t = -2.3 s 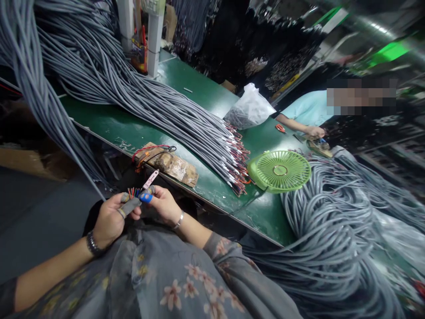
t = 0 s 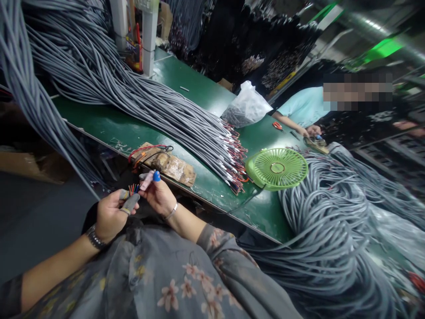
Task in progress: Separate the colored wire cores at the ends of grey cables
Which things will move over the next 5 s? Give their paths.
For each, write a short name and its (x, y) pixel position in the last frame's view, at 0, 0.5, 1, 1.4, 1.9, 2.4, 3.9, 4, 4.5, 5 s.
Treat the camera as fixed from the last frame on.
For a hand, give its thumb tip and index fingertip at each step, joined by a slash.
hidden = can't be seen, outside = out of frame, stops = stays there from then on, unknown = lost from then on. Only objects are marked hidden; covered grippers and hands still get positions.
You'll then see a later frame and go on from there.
right hand: (149, 164)/(144, 178) (146, 190)/(148, 202) (199, 167)/(197, 167) (201, 165)/(195, 166) (202, 164)/(196, 167) (199, 165)/(193, 169) (197, 159)/(197, 160) (198, 160)/(197, 161) (202, 161)/(198, 163) (202, 162)/(198, 164)

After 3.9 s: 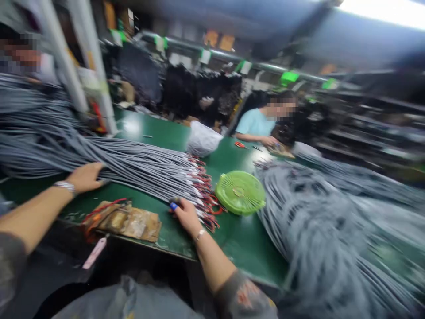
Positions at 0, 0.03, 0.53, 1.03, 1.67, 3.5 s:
bunch of grey cables: hidden hidden hidden hidden (135, 199) (106, 305)
left hand: (107, 181)/(106, 171) (108, 184)/(107, 173) (116, 182)/(112, 173) (109, 190)/(105, 183) (81, 203)/(91, 198) outside/(86, 305)
right hand: (165, 203)/(167, 204) (166, 204)/(168, 204) (171, 204)/(171, 205) (173, 204)/(173, 206) (170, 204)/(170, 205) (106, 318)/(92, 302)

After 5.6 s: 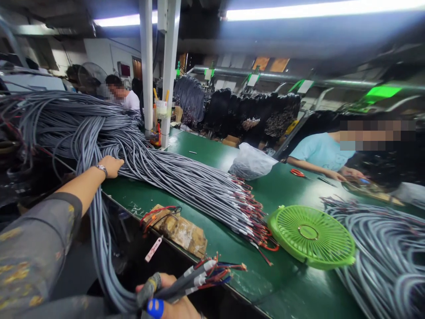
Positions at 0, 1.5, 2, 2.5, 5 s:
bunch of grey cables: (143, 300) (160, 313) (171, 309) (111, 300) (119, 280)
left hand: (118, 176)/(121, 170) (157, 161)/(150, 165) (190, 282)/(182, 280) (100, 305)/outside (133, 288)/(132, 290)
right hand: outside/(134, 307) outside/(154, 313) outside/(156, 307) unknown

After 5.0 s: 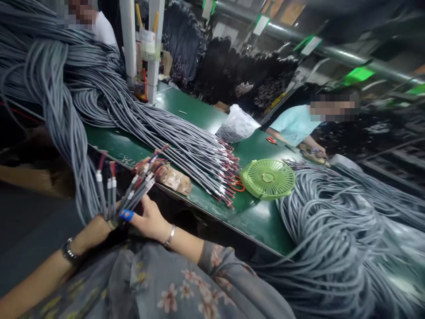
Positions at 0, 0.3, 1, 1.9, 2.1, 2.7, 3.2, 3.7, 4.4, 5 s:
bunch of grey cables: (116, 213) (116, 210) (95, 201) (114, 199) (111, 202) (123, 211) (109, 203) (115, 206) (116, 203) (110, 203)
right hand: (115, 210)/(120, 203) (122, 207)/(129, 214) (129, 214)/(124, 217) (127, 228)/(125, 238) (119, 238)/(125, 246) (128, 214)/(141, 215) (129, 211)/(138, 214) (126, 208)/(138, 210) (130, 210)/(138, 209) (144, 196)/(150, 202)

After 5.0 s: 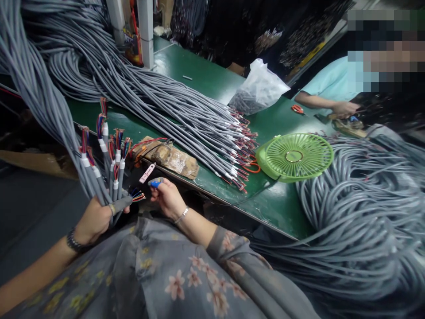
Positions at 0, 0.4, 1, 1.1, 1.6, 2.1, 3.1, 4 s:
bunch of grey cables: (105, 191) (115, 181) (122, 179) (120, 179) (110, 182) (110, 181) (107, 183) (109, 189)
left hand: (135, 198)/(126, 207) (142, 197)/(130, 205) (146, 194)/(135, 199) (145, 195)/(134, 201) (141, 191)/(134, 197) (139, 191)/(134, 195) (137, 189)/(132, 192) (142, 200)/(130, 204)
right hand: (144, 180)/(151, 186) (142, 166)/(143, 181) (148, 157)/(144, 172) (150, 156)/(144, 173) (148, 163)/(145, 176) (148, 162)/(142, 175) (148, 162)/(144, 172) (135, 190)/(141, 192)

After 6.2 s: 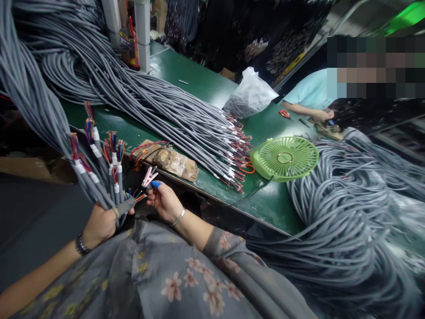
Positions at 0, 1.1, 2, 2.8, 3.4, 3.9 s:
bunch of grey cables: (106, 195) (113, 188) (111, 191) (116, 193) (109, 191) (118, 185)
left hand: (135, 200)/(131, 208) (145, 195)/(136, 204) (143, 195)/(136, 201) (141, 206)/(130, 210) (138, 200)/(132, 207) (150, 194)/(140, 201)
right hand: (147, 177)/(150, 187) (155, 161)/(144, 176) (151, 164)/(142, 179) (130, 200)/(140, 197) (148, 176)/(146, 190) (154, 159)/(140, 173)

